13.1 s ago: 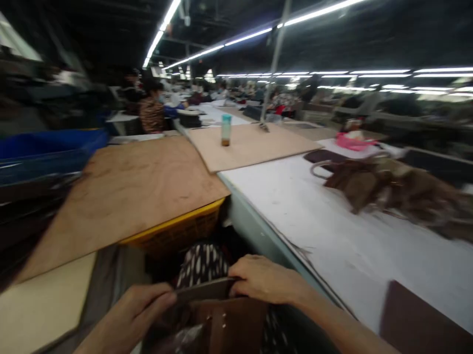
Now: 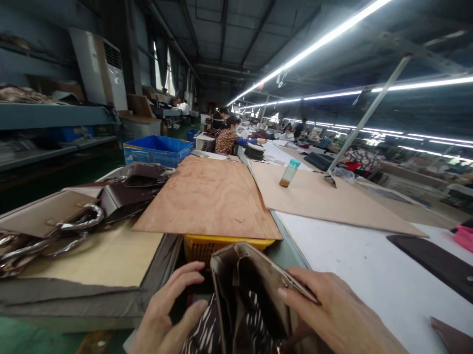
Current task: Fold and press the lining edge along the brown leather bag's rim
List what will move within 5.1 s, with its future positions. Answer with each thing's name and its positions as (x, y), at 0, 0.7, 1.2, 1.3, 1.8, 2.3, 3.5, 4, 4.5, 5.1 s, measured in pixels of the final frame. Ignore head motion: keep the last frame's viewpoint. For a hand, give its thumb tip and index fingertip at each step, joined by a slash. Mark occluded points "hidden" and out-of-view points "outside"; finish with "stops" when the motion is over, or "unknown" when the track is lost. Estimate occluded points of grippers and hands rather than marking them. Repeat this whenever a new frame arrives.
brown leather bag with lining: (255, 305) (258, 321) (268, 329) (268, 329) (272, 331) (270, 332) (268, 336) (262, 329) stops
left hand: (213, 295)/(211, 277) (239, 279)/(234, 281) (241, 295)/(264, 290) (248, 300)/(272, 283) (265, 304)/(274, 308) (269, 307)/(279, 317) (270, 302)/(261, 314) (261, 285)/(262, 294) (256, 279)/(256, 282) (256, 280)/(259, 285)
right hand: (283, 286)/(285, 301) (293, 312)/(278, 299) (287, 320)/(280, 309) (287, 321)/(281, 311) (291, 317)/(283, 305) (292, 314)/(280, 294) (290, 310)/(287, 316) (288, 304)/(293, 328) (288, 305)/(294, 331) (294, 302)/(288, 311)

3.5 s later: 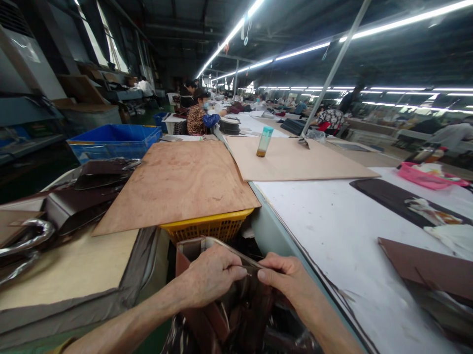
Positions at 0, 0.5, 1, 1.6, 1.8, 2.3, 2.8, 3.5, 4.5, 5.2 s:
brown leather bag with lining: (236, 305) (231, 300) (231, 297) (234, 299) (233, 299) (231, 301) (221, 295) (220, 297) (223, 301) (228, 297)
left hand: (238, 272)/(230, 286) (230, 258)/(232, 266) (225, 254)/(225, 257) (225, 255)/(227, 260) (226, 255)/(228, 260) (224, 266)/(232, 257) (208, 252)/(217, 245) (216, 248)/(224, 249) (220, 250)/(224, 259) (212, 297)/(233, 251)
right hand: (257, 274)/(256, 280) (255, 270)/(261, 289) (256, 270)/(262, 291) (262, 265)/(258, 275) (261, 264)/(258, 276) (249, 264)/(244, 268) (241, 259)/(246, 273) (243, 259)/(248, 275) (244, 262)/(250, 276) (234, 252)/(231, 260)

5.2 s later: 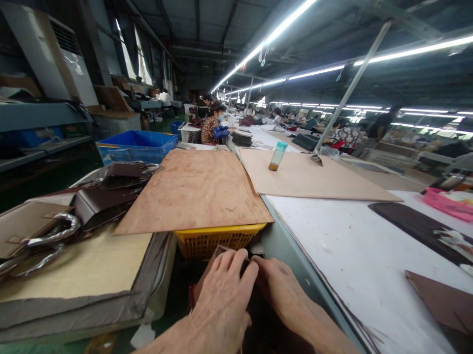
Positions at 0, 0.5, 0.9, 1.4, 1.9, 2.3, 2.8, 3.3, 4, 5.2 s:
brown leather bag with lining: (250, 315) (239, 301) (261, 318) (251, 319) (252, 322) (257, 325) (248, 328) (249, 330) (253, 341) (255, 337)
left hand: (235, 312)/(254, 266) (214, 270)/(232, 230) (254, 331)/(245, 262) (225, 283)/(239, 293) (239, 275)/(248, 282) (238, 269)/(240, 282) (235, 272)/(234, 280) (236, 274)/(235, 279) (240, 284)/(239, 288) unknown
right hand: (254, 268)/(251, 276) (271, 268)/(268, 278) (273, 280)/(270, 291) (271, 278)/(269, 291) (270, 277)/(267, 290) (272, 292)/(286, 305) (268, 298)/(278, 302) (265, 296)/(280, 306) (263, 295)/(269, 311) (264, 276)/(270, 293)

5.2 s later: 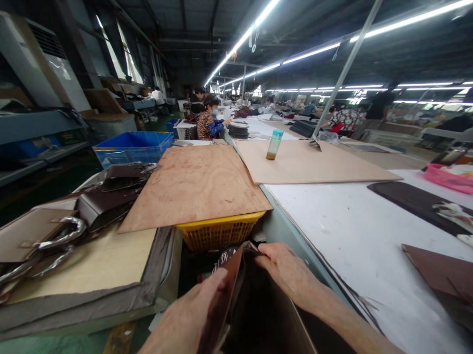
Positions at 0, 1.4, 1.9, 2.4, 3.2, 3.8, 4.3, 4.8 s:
brown leather bag with lining: (251, 310) (234, 296) (234, 298) (237, 298) (230, 298) (233, 300) (232, 307) (231, 309)
right hand: (259, 257)/(264, 271) (268, 257)/(278, 267) (267, 259)/(279, 267) (265, 259)/(275, 268) (254, 254)/(261, 265) (245, 255)/(242, 260) (247, 256)/(241, 265) (249, 260)/(234, 252)

